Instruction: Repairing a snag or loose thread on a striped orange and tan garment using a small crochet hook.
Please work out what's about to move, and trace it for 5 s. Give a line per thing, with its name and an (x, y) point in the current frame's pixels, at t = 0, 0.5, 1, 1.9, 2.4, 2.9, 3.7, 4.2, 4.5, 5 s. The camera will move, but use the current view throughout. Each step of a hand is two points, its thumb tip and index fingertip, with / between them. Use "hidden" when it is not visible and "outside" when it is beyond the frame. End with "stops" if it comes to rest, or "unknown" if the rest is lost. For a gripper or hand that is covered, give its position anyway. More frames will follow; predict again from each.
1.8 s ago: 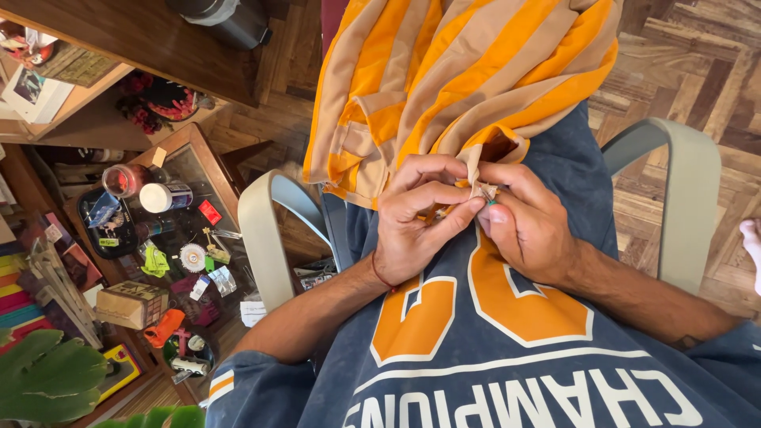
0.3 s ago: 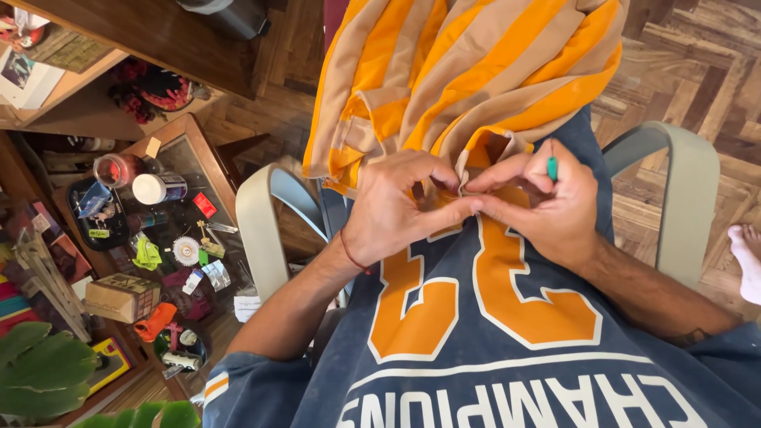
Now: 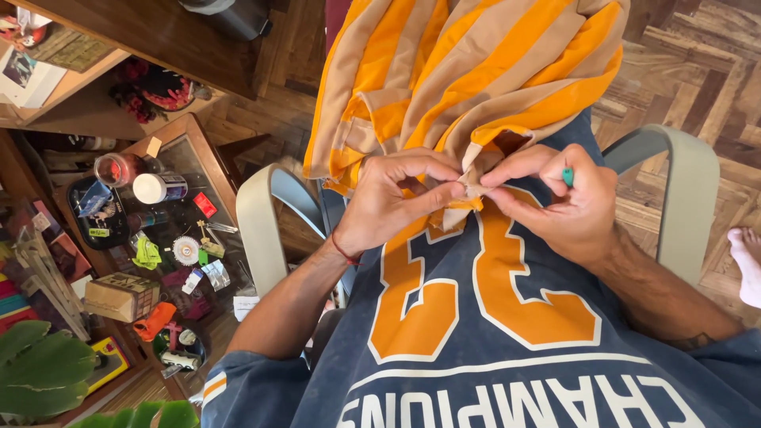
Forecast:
orange and tan striped garment: (460, 95) (465, 97) (463, 98) (465, 93) (465, 92) (465, 91) (458, 100) (450, 105) (445, 103) (444, 104)
small green-handled crochet hook: (568, 177) (500, 205) (491, 203) (496, 196) (557, 171) (541, 167) (492, 227) stops
left hand: (465, 192)/(464, 186) (471, 192)/(465, 177) (476, 195)/(470, 180) (487, 205)/(484, 188) (474, 191)/(471, 180) (485, 202)/(483, 195) (477, 208)/(475, 202) stops
right hand: (475, 185)/(550, 200) (493, 204)/(502, 221) (488, 206)/(498, 218) (494, 199)/(490, 222) (479, 185)/(544, 201) (492, 185)/(536, 195) (483, 229)/(494, 246) (490, 230)/(495, 254) (491, 230)/(497, 254) (494, 224)/(497, 255)

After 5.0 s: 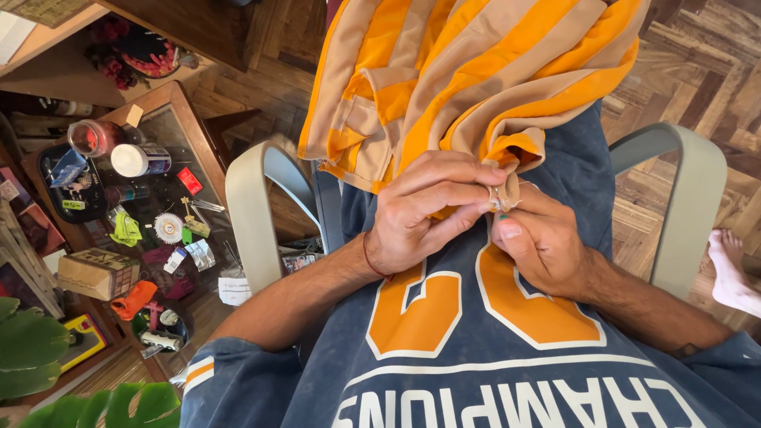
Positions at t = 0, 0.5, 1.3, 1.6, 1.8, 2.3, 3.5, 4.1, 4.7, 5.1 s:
orange and tan striped garment: (464, 86) (466, 83) (470, 80) (465, 83) (466, 82) (472, 82) (479, 83) (484, 79) (477, 80) (474, 79)
small green-handled crochet hook: (503, 215) (508, 213) (587, 149) (576, 179) (589, 164) (505, 206) (502, 205) (543, 197) (587, 134) (552, 198)
left hand: (493, 204)/(493, 198) (493, 203)/(498, 199) (483, 192)/(485, 187) (488, 200)/(482, 196) (488, 211)/(492, 197) (489, 190)/(483, 180) (500, 204)/(493, 197) (489, 192)/(487, 183) (483, 187)/(477, 185) (481, 197)/(473, 191)
right hand: (506, 219)/(504, 250) (515, 208)/(501, 247) (509, 184)/(573, 176) (497, 199)/(566, 201) (509, 202)/(580, 193) (503, 206)/(479, 229) (508, 205)/(489, 242) (538, 199)/(521, 234) (507, 176)/(566, 175) (473, 199)/(535, 221)

